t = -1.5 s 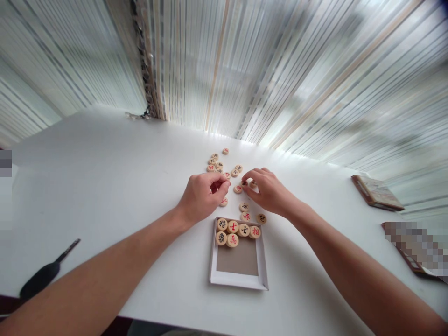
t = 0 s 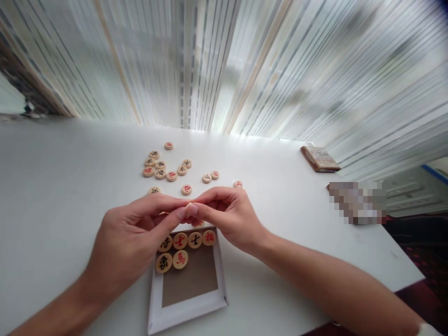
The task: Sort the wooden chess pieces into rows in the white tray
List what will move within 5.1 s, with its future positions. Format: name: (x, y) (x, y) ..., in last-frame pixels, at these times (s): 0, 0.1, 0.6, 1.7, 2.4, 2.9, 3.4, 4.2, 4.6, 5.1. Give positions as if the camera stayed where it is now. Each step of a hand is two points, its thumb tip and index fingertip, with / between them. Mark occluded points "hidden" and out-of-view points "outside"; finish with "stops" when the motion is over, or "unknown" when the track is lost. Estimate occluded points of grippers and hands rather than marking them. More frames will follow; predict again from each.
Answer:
wooden chess piece with black horse character: (190, 208) (194, 207) (188, 205) (190, 204) (189, 205) (189, 212) (195, 217) (191, 211) (191, 214) (204, 277)
left hand: (193, 212)/(193, 207) (195, 211)/(195, 206) (191, 209)/(192, 196) (190, 217)/(189, 205) (189, 216)/(189, 199) (194, 222)/(193, 201) (195, 228)/(197, 215) (189, 219)/(194, 205) (189, 223)/(196, 210) (173, 208)/(182, 197)
right hand: (185, 220)/(191, 210) (187, 217)/(191, 210) (187, 216)/(185, 195) (186, 221)/(187, 200) (187, 210)/(181, 197) (185, 210)/(173, 206) (181, 230)/(186, 225) (187, 215)/(179, 203) (182, 236)/(186, 211) (201, 282)/(201, 279)

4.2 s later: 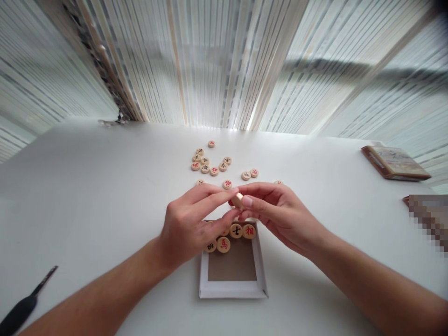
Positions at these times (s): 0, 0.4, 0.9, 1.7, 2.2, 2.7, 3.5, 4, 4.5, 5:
wooden chess piece with black horse character: (238, 200) (238, 203) (246, 261) (239, 259) (236, 254) (237, 246) stops
left hand: (236, 207)/(244, 195) (236, 210)/(245, 199) (222, 195)/(229, 187) (226, 199)/(233, 194) (227, 199)/(234, 197) (227, 199)/(234, 198) (223, 193)/(229, 192) (206, 177)/(211, 178) (214, 185)/(218, 185) (223, 178)/(223, 177)
right hand: (239, 202)/(229, 191) (233, 219)/(234, 199) (244, 265)/(243, 262) (243, 265)/(239, 268) (242, 264)/(236, 260) (240, 256)/(242, 263) (244, 253)/(240, 252) (259, 187)/(255, 180) (246, 184)/(248, 182) (244, 180)/(238, 174)

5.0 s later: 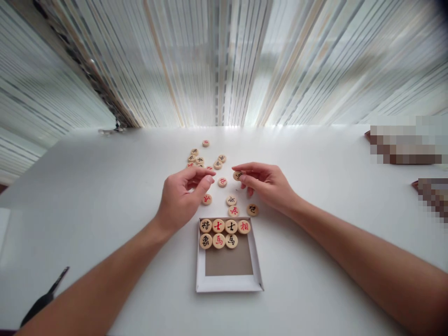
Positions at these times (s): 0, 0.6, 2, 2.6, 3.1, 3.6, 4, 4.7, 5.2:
left hand: (214, 176)/(216, 175) (239, 179)/(238, 178) (235, 179)/(238, 181) (235, 179)/(238, 178) (235, 183)/(240, 170) (235, 185)/(241, 171) (234, 182)/(241, 174) (235, 182)/(237, 177) (236, 184)/(239, 169)
right hand: (237, 176)/(232, 170) (234, 179)/(235, 175) (231, 182)/(235, 184) (232, 183)/(235, 182) (235, 181)/(231, 173) (230, 193)/(229, 176) (231, 192)/(232, 181) (231, 185)/(231, 177) (235, 178)/(229, 171)

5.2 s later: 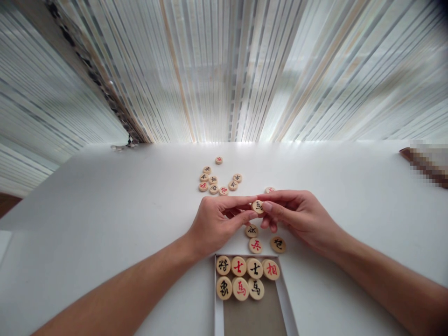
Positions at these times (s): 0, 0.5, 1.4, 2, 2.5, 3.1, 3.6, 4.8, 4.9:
left hand: (260, 214)/(262, 196) (261, 213)/(262, 198) (256, 210)/(258, 195) (259, 218)/(269, 204) (258, 217)/(263, 202) (259, 213)/(256, 200) (260, 212)/(265, 205) (258, 219)/(267, 210) (259, 219)/(266, 210)
right hand: (261, 208)/(251, 198) (259, 221)/(253, 199) (260, 207)/(251, 201) (257, 220)/(261, 218) (258, 216)/(253, 214) (258, 214)/(252, 200) (255, 219)/(252, 207) (254, 222)/(258, 220) (256, 219)/(256, 220)

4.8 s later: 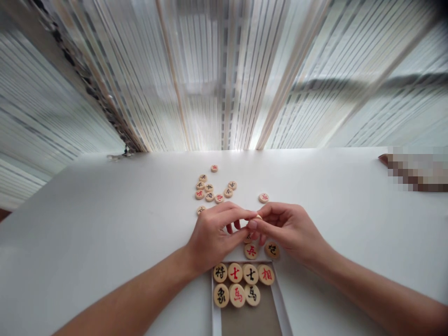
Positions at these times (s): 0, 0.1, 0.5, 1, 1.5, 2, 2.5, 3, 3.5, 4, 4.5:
wooden chess piece with black horse character: (257, 219) (257, 218) (252, 215) (252, 220) (253, 213) (254, 210) (249, 211) (254, 221) (252, 229) (251, 234) (265, 254)
left hand: (252, 226)/(259, 217) (253, 226)/(259, 217) (252, 223)/(255, 211) (255, 225)/(254, 215) (250, 221)/(255, 207) (248, 218)/(251, 206) (245, 213)/(249, 213) (248, 221)/(251, 224) (248, 221)/(247, 232) (246, 225)/(245, 238) (242, 220)/(247, 226)
right hand: (248, 229)/(252, 226) (249, 226)/(250, 226) (248, 227)/(244, 218) (250, 222)/(241, 222) (252, 222)/(241, 210) (249, 222)/(242, 206) (252, 216)/(243, 202) (251, 229)/(251, 223) (249, 236)/(253, 228) (255, 242)/(247, 235) (266, 260)/(271, 256)

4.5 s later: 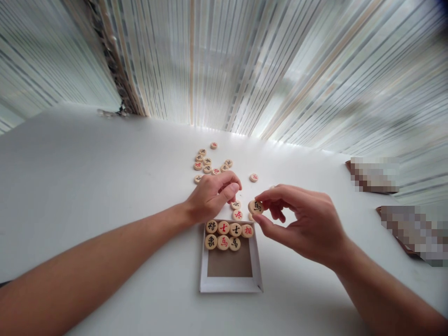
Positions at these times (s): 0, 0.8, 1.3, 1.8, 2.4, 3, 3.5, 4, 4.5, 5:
wooden chess piece with black horse character: (255, 207) (237, 244) (237, 243) (237, 242) (241, 244) stops
left hand: (238, 186)/(240, 193) (239, 197)/(241, 204) (240, 198)/(242, 204) (240, 197)/(242, 204) (234, 187)/(237, 197) (207, 174)/(210, 185) (225, 175)/(228, 187) (227, 175)/(229, 187) (214, 168)/(216, 176) (201, 175)/(203, 182)
right hand: (254, 213)/(259, 209) (243, 251)/(242, 251) (242, 248)/(241, 251) (245, 247)/(245, 246) (271, 198)/(272, 210) (253, 189)/(256, 205) (270, 195)/(274, 212) (270, 196)/(273, 212) (267, 197)/(270, 212) (264, 200)/(262, 197)

